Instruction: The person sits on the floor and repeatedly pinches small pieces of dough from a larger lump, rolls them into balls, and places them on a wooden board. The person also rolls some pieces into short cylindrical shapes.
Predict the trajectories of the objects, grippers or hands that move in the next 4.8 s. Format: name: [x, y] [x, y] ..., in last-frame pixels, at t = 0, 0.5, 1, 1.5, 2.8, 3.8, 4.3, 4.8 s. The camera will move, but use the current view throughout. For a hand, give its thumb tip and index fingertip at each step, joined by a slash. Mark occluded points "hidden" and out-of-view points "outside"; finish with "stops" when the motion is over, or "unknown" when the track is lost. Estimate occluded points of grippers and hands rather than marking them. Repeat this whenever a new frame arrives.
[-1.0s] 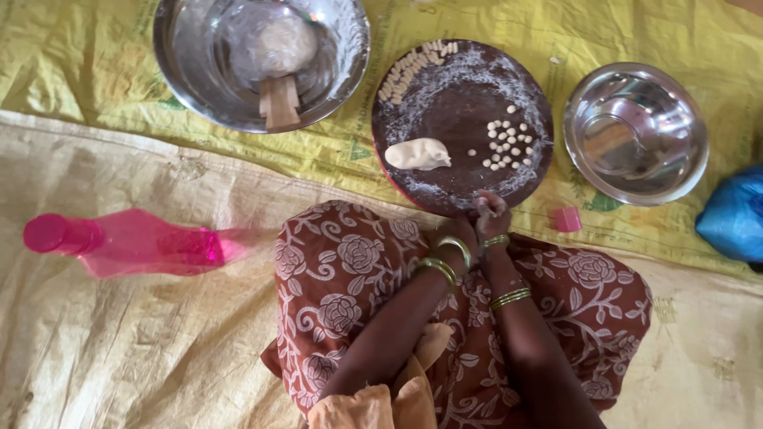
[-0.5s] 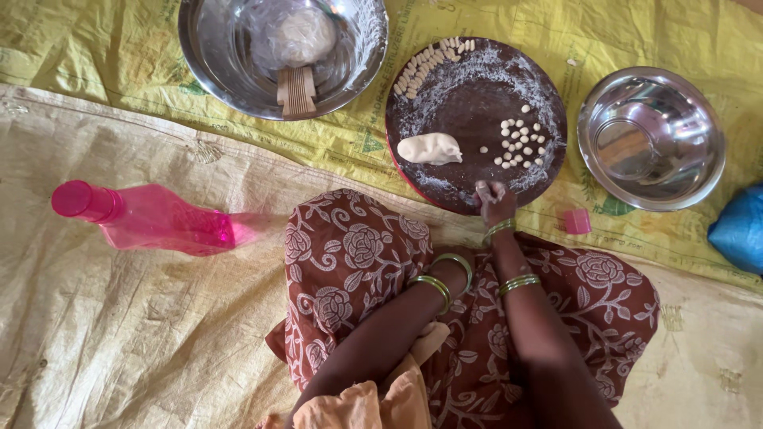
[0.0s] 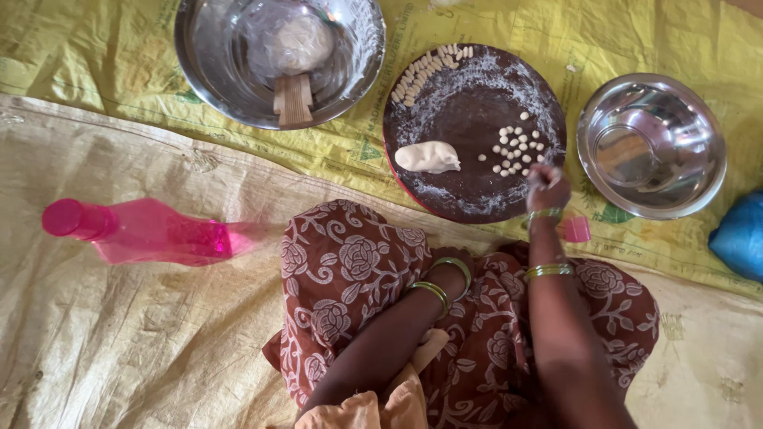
small piece of dough: hidden hidden hidden hidden hidden [473, 191] [485, 192] [492, 199]
left hand: [462, 279]/[458, 268] [439, 150]/[427, 157] [443, 161]/[436, 170] [434, 155]/[434, 167] [421, 143]/[435, 166] [418, 146]/[430, 160] [421, 153]/[443, 170] [415, 154]/[438, 170]
right hand: [535, 171]/[534, 166] [455, 188]/[453, 186] [450, 157]/[452, 150] [454, 165]/[451, 151] [454, 161]/[449, 151] [469, 190]/[468, 188] [483, 201]/[485, 184] [491, 194]/[481, 201]

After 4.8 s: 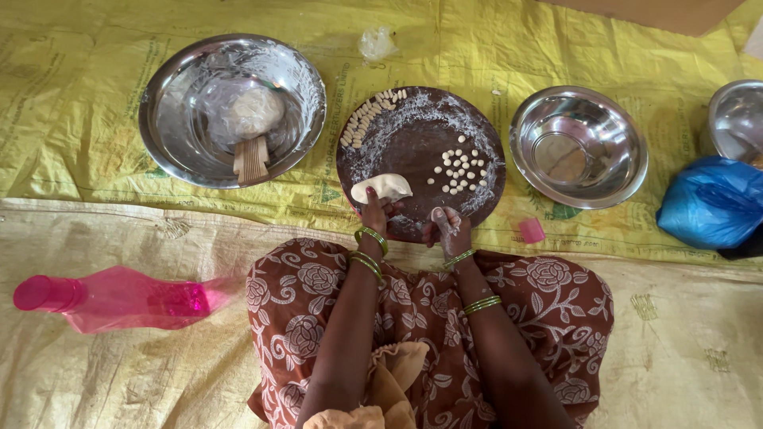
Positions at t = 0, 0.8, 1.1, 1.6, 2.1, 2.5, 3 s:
left hand: [367, 187]/[393, 198] [415, 202]/[413, 209] [419, 213]/[416, 220] [376, 188]/[411, 181] [364, 240]/[364, 179] [407, 205]/[427, 192] [390, 208]/[419, 196]
right hand: [436, 209]/[430, 217] [427, 208]/[421, 201] [444, 205]/[437, 205] [389, 230]/[385, 196] [361, 250]/[360, 192] [395, 204]/[405, 161] [386, 200]/[379, 197]

